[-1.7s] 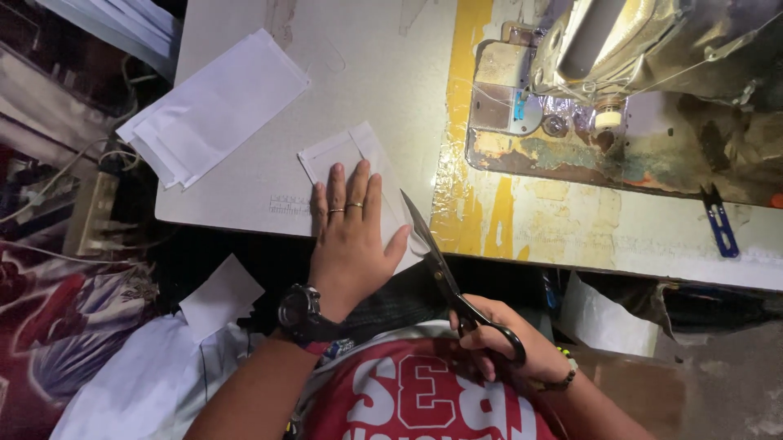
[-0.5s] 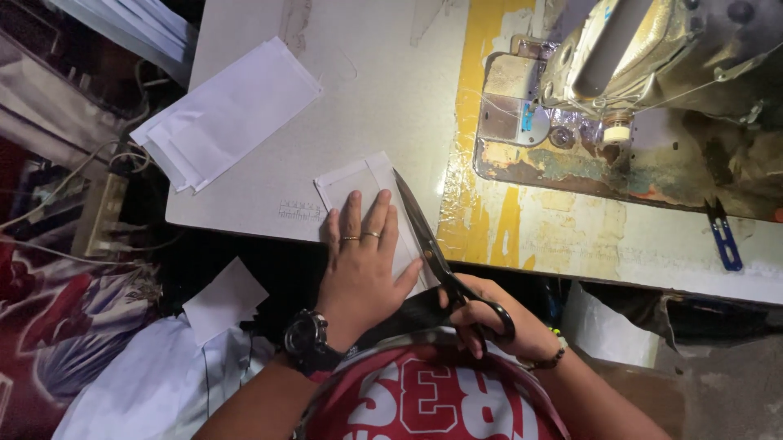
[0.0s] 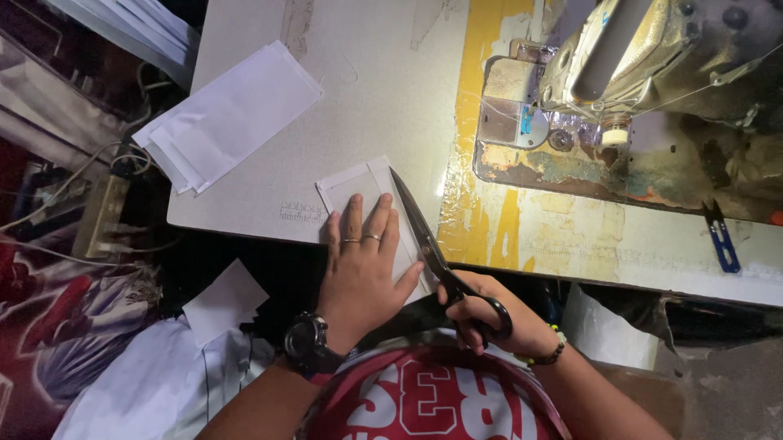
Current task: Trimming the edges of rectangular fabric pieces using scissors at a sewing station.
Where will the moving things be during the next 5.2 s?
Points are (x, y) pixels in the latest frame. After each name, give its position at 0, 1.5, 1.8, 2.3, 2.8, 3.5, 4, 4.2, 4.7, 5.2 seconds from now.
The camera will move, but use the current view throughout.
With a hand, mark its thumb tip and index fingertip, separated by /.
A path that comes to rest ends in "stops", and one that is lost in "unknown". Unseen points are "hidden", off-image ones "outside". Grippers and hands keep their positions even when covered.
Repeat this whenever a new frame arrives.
large black-handled scissors: (440, 269) (460, 293) (454, 283) (450, 277) (495, 285) (473, 288) (463, 274) (463, 273) (461, 267) (450, 244)
white rectangular fabric piece: (373, 232) (343, 194) (343, 193) (343, 195) (344, 197) (343, 210) (338, 205) (337, 204) (333, 205) (330, 201)
left hand: (421, 264)/(394, 211) (405, 191)/(395, 194) (404, 191)/(395, 192) (403, 191)/(396, 191) (431, 245)/(429, 226) (407, 211)/(383, 159) stops
right hand: (452, 312)/(442, 307) (484, 350)/(469, 341) (474, 338)/(451, 328) (465, 328)/(449, 321) (502, 344)/(491, 335) (490, 357)/(482, 344) (465, 335)/(474, 329) (467, 335)/(478, 327) (466, 328)/(474, 322) (452, 301)/(454, 291)

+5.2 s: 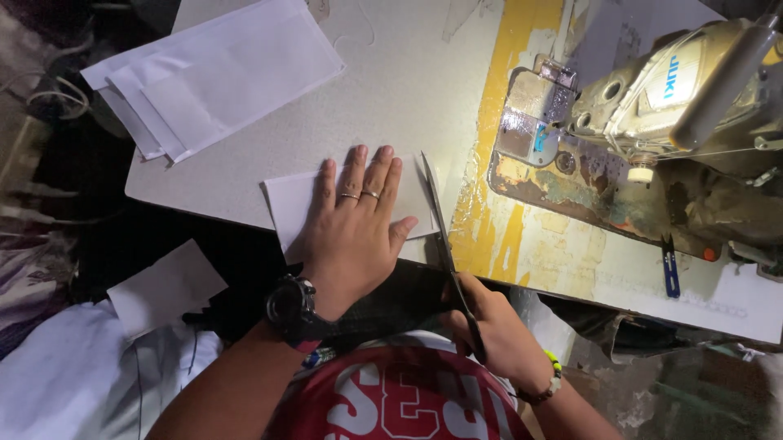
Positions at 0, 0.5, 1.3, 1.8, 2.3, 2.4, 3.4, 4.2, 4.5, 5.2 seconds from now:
large black-handled scissors: (449, 259) (449, 255) (548, 260) (565, 256) (547, 266) (544, 267) (513, 326) (478, 287) (478, 285) (482, 278)
white rectangular fabric piece: (350, 208) (350, 211) (156, 271) (155, 283) stops
white rectangular fabric piece: (230, 78) (230, 78) (230, 78) (230, 78) (211, 21) (218, 12) (397, 183) (388, 191) stops
thin white fabric strip: hidden hidden (366, 94) (395, 90) hidden hidden hidden hidden hidden hidden
left hand: (416, 220)/(399, 158) (431, 247)/(392, 161) (198, 281)/(190, 250) (452, 230)/(421, 157) (229, 24)/(221, 11) outside (462, 211)/(472, 160) (449, 200)/(445, 148) (449, 199)/(446, 147) unknown
right hand: (447, 318)/(449, 308) (450, 309)/(466, 312) (576, 321)/(571, 312) (603, 305)/(593, 294) unknown

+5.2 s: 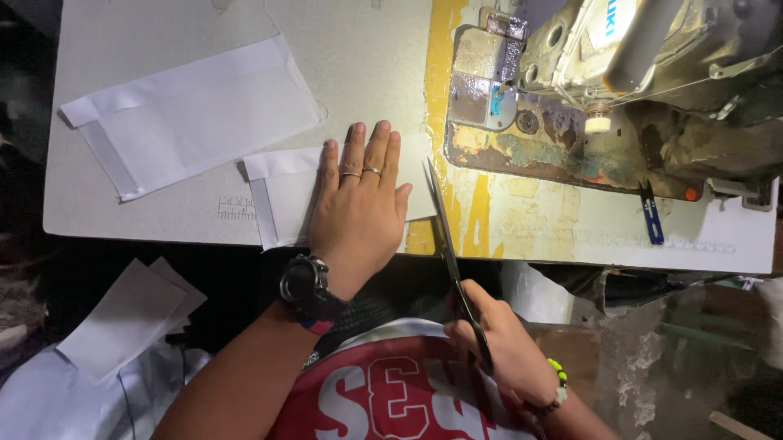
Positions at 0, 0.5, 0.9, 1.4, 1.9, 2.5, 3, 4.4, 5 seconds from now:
large black-handled scissors: (453, 263) (447, 240) (449, 240) (477, 265) (528, 330) (472, 274) (462, 254) (475, 313) (461, 297)
white rectangular fabric piece: (340, 191) (341, 192) (344, 193) (340, 187) (333, 193) (354, 202) (355, 199) (375, 152) (373, 145)
right hand: (453, 325)/(463, 323) (449, 303)/(453, 297) (450, 300)/(463, 299) (482, 324)/(493, 324) (563, 359)/(557, 358) (483, 333)/(464, 322) (475, 311)/(452, 298) (500, 371)/(479, 363) (483, 359)/(462, 350)

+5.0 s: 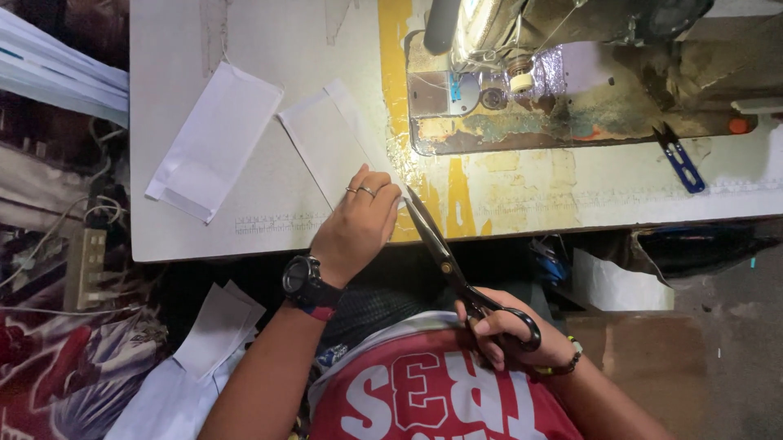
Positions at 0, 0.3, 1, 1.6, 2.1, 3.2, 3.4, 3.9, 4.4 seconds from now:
large black-handled scissors: (450, 271) (447, 270) (447, 283) (436, 268) (432, 266) (425, 255) (420, 246) (412, 236) (410, 226)
white rectangular fabric piece: (341, 153) (341, 152) (343, 183) (343, 195) (345, 205) (350, 211) stops
left hand: (396, 196)/(397, 198) (397, 200)/(397, 203) (396, 229)/(395, 208) (402, 242)/(398, 223) (397, 235)/(394, 224) (390, 220)/(363, 172) stops
right hand: (477, 328)/(462, 323) (465, 328)/(460, 321) (467, 339)/(465, 334) (455, 324)/(448, 318) (455, 325)/(449, 318) (445, 309)/(439, 303) (441, 302)/(434, 297) (429, 291)/(423, 286) (428, 281)/(420, 278)

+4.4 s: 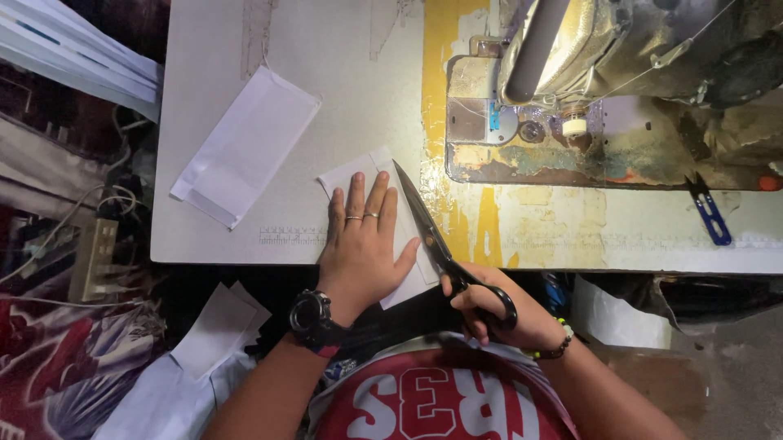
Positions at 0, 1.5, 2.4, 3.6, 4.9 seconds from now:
large black-handled scissors: (438, 248) (457, 287) (452, 282) (501, 293) (449, 267)
white rectangular fabric piece: (378, 227) (340, 207) (339, 207) (320, 205) (324, 207)
left hand: (418, 240)/(393, 189) (399, 205)/(395, 214) (394, 206)/(397, 211) (433, 250)/(429, 233) (390, 210)/(369, 161)
right hand: (454, 306)/(445, 302) (486, 345)/(470, 339) (476, 342)/(469, 336) (519, 350)/(517, 347) (459, 327)/(469, 321)

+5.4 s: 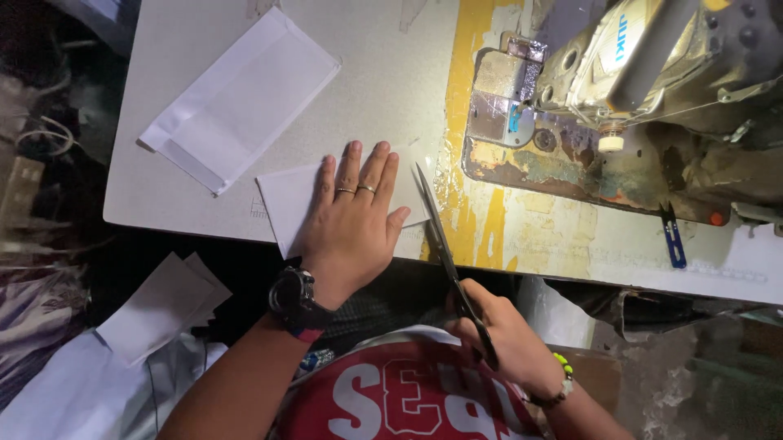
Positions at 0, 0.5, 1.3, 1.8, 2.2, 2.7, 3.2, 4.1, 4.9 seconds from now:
large black-handled scissors: (450, 265) (443, 248) (482, 258) (528, 217) (494, 279) (604, 298) (594, 300) (570, 299) (568, 302)
white rectangular fabric piece: (344, 199) (340, 199) (343, 218) (249, 301) (151, 290) hidden hidden hidden hidden
white rectangular fabric piece: (241, 100) (241, 100) (241, 100) (241, 100) (241, 100) (241, 100) (241, 100) (325, 133) (379, 146)
left hand: (409, 210)/(396, 153) (408, 210)/(395, 152) (421, 245)/(387, 167) (285, 289)/(292, 256) (200, 298)/(176, 275) (497, 256)/(509, 187) (365, 188)/(384, 152) (373, 185)/(351, 121) (413, 206)/(396, 133)
right hand: (453, 327)/(459, 319) (445, 308)/(460, 305) (475, 316)/(484, 315) (525, 264)/(533, 265) (544, 306)/(518, 286) (603, 352)/(592, 340) (606, 355)/(590, 334) (584, 353)/(570, 329) (563, 355)/(566, 354)

